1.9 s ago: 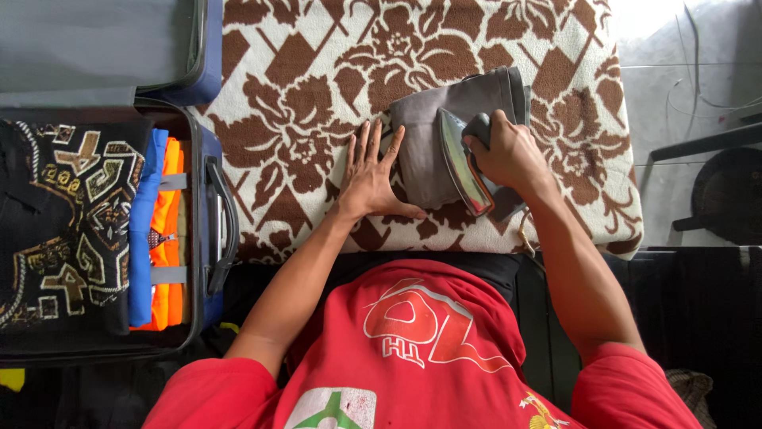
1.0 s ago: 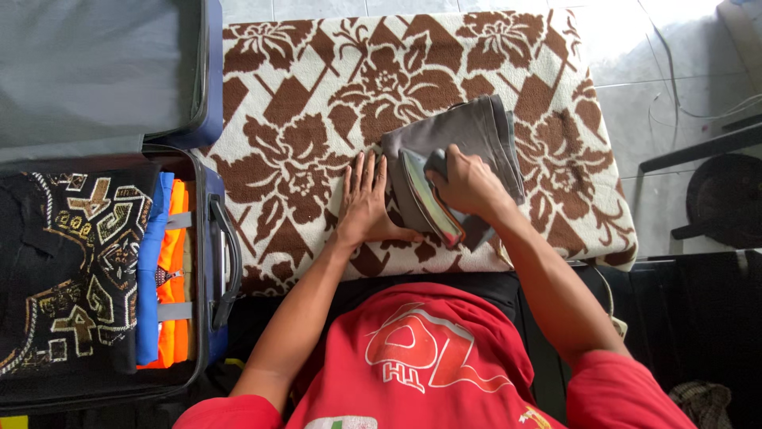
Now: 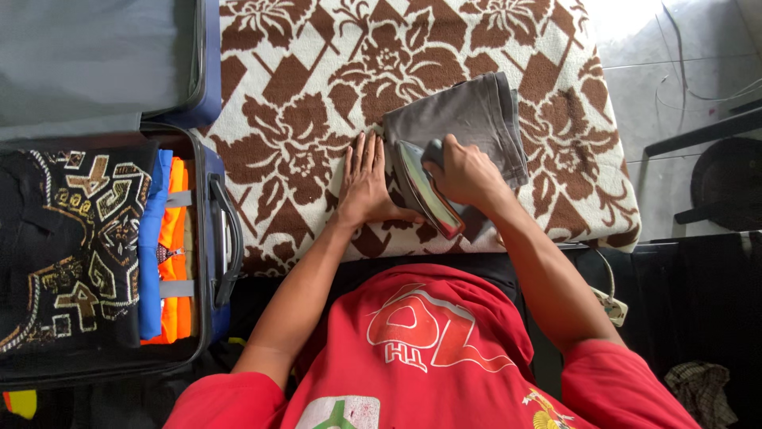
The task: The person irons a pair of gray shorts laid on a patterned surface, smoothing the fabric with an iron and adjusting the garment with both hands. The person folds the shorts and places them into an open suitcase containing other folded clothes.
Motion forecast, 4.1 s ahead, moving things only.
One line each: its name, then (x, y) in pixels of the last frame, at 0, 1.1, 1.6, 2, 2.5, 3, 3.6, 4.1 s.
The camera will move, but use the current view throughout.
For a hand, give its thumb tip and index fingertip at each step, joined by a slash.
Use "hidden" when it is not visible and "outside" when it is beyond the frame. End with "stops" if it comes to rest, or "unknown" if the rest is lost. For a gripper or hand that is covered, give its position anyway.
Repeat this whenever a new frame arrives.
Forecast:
clothes iron: (435, 188) (494, 135) (535, 180) (579, 145) (577, 97) (582, 125) (585, 122) (546, 119)
folded gray shorts: (455, 138) (455, 138) (455, 138) (469, 151) (467, 152) (457, 116) (405, 104) (388, 145)
left hand: (421, 221)/(375, 137) (417, 221)/(376, 140) (418, 224)/(378, 143) (417, 171)/(394, 148) (422, 159)/(393, 158) (422, 110)/(400, 103) (407, 129)/(421, 111) (385, 177)/(372, 163)
right hand: (430, 164)/(446, 156) (499, 108)/(512, 105) (536, 147)/(560, 144) (595, 111)/(593, 126) (616, 88)/(603, 102) (613, 141)/(608, 130) (618, 137)/(615, 124) (572, 95)/(570, 104)

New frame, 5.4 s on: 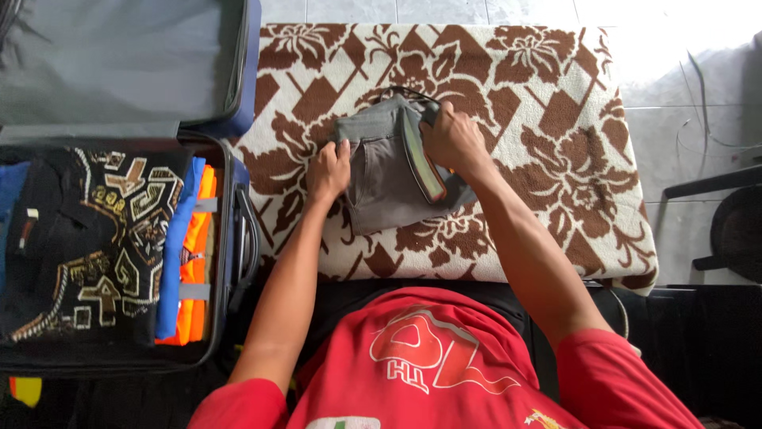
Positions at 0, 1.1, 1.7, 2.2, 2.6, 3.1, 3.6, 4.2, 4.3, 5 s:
clothes iron: (429, 155) (385, 156) (396, 182) (409, 195) (425, 221) (408, 210) (424, 229) (421, 239) (436, 247) (532, 122)
left hand: (346, 142)/(337, 154) (339, 137)/(335, 150) (339, 140)/(334, 153) (335, 142)/(332, 158) (339, 147)/(335, 158) (337, 146)/(334, 159) (340, 145)/(335, 158) (342, 145)/(335, 160) (342, 144)/(334, 156) (356, 170)/(329, 168)
right hand: (426, 121)/(444, 123) (391, 127)/(410, 124) (397, 158)/(411, 161) (398, 168)/(416, 163) (406, 190)/(424, 183) (390, 173)/(407, 168) (402, 200)/(421, 190) (390, 217)/(405, 203) (404, 225)/(417, 207) (530, 100)/(518, 112)

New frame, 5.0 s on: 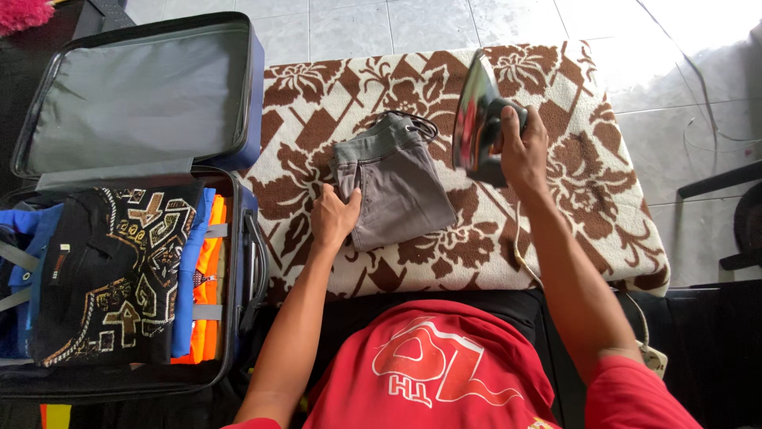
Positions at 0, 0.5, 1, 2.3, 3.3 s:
clothes iron: (481, 122) (489, 160) (444, 188) stops
folded gray shorts: (394, 184) (393, 184) (395, 173) (186, 204) (96, 262)
left hand: (356, 191)/(332, 191) (362, 194)/(330, 191) (373, 190)/(348, 196) (163, 249)/(106, 223) (91, 309)/outside
right hand: (510, 110)/(503, 122) (522, 180)/(517, 175) (475, 199)/(484, 197) (232, 169)/(231, 131) (147, 200)/(143, 176)

